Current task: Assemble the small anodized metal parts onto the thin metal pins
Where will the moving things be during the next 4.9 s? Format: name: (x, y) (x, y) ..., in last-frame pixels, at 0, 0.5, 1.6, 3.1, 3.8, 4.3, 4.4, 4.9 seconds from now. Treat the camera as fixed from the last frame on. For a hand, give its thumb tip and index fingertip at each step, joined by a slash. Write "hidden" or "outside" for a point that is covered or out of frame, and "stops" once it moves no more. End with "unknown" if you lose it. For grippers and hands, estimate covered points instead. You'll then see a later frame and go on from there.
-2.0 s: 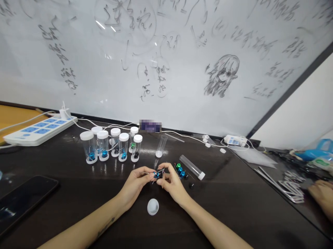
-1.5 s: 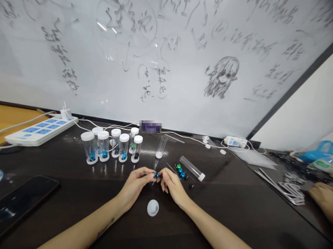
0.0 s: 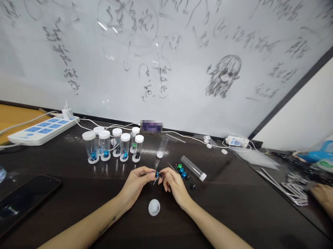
right hand: (166, 172)/(160, 176) (170, 171)/(160, 171) (163, 174)/(160, 179) (167, 171)/(161, 174) (163, 173)/(161, 183) stops

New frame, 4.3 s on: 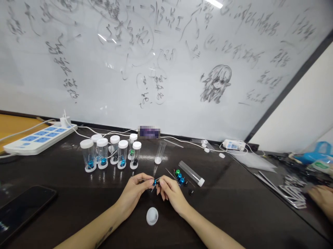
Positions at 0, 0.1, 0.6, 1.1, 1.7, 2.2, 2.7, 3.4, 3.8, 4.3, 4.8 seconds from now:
right hand: (161, 180)/(158, 189) (162, 179)/(158, 191) (162, 178)/(157, 192) (159, 181)/(157, 182) (157, 184)/(158, 180) (163, 178)/(158, 178) (158, 185)/(158, 178) (161, 180)/(158, 185) (163, 177)/(159, 179) (163, 179)/(157, 183) (163, 178)/(157, 181)

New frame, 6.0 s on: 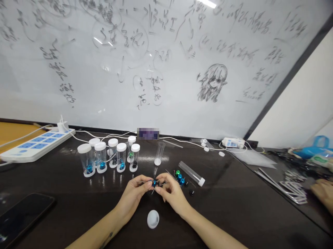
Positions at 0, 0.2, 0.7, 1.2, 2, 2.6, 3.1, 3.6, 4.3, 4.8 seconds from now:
right hand: (156, 188)/(157, 181) (156, 188)/(157, 184) (162, 180)/(158, 191) (156, 188)/(157, 184) (159, 183)/(157, 184) (160, 175)/(159, 183) (154, 183)/(155, 180) (154, 185)/(156, 182) (156, 180)/(156, 183) (156, 180)/(157, 182)

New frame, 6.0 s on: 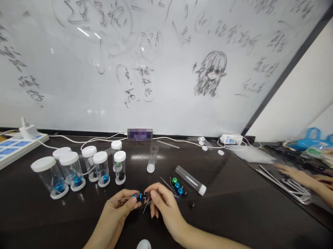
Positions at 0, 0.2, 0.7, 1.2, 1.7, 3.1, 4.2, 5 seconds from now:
right hand: (153, 191)/(146, 194) (153, 190)/(146, 196) (158, 185)/(146, 192) (158, 185)/(147, 193) (158, 186)/(146, 193) (158, 186)/(146, 194) (145, 199)/(146, 207) (143, 204)/(147, 202)

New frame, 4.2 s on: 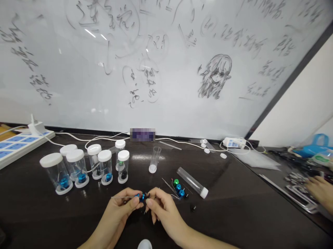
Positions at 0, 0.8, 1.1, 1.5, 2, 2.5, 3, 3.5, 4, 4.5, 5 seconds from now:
left hand: (141, 198)/(140, 196) (141, 199)/(140, 198) (142, 200)/(140, 199) (145, 204)/(144, 201) (141, 200)/(140, 196) (142, 200)/(141, 198) (141, 199)/(141, 197) (143, 201)/(142, 199) (142, 200)/(141, 198) (143, 201)/(141, 199) (145, 204)/(142, 202)
right hand: (148, 199)/(148, 207) (145, 203)/(149, 202) (147, 200)/(149, 207) (153, 192)/(150, 216) (149, 198)/(152, 208) (152, 194)/(151, 211) (146, 203)/(150, 200) (150, 195)/(151, 212) (147, 203)/(152, 203) (147, 204)/(150, 205) (150, 197)/(152, 217)

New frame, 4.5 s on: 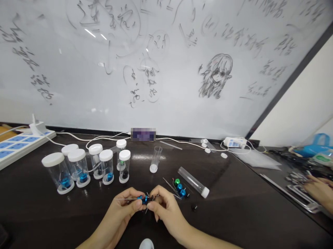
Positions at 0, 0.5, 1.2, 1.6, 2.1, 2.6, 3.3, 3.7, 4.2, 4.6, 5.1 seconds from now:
right hand: (148, 203)/(152, 204) (152, 196)/(154, 216) (146, 207)/(152, 200) (149, 199)/(150, 202) (148, 202)/(153, 202) (156, 192)/(149, 211) (159, 188)/(150, 201) (157, 189)/(150, 203) (157, 188)/(149, 203) (149, 199)/(149, 200) (148, 201)/(151, 203)

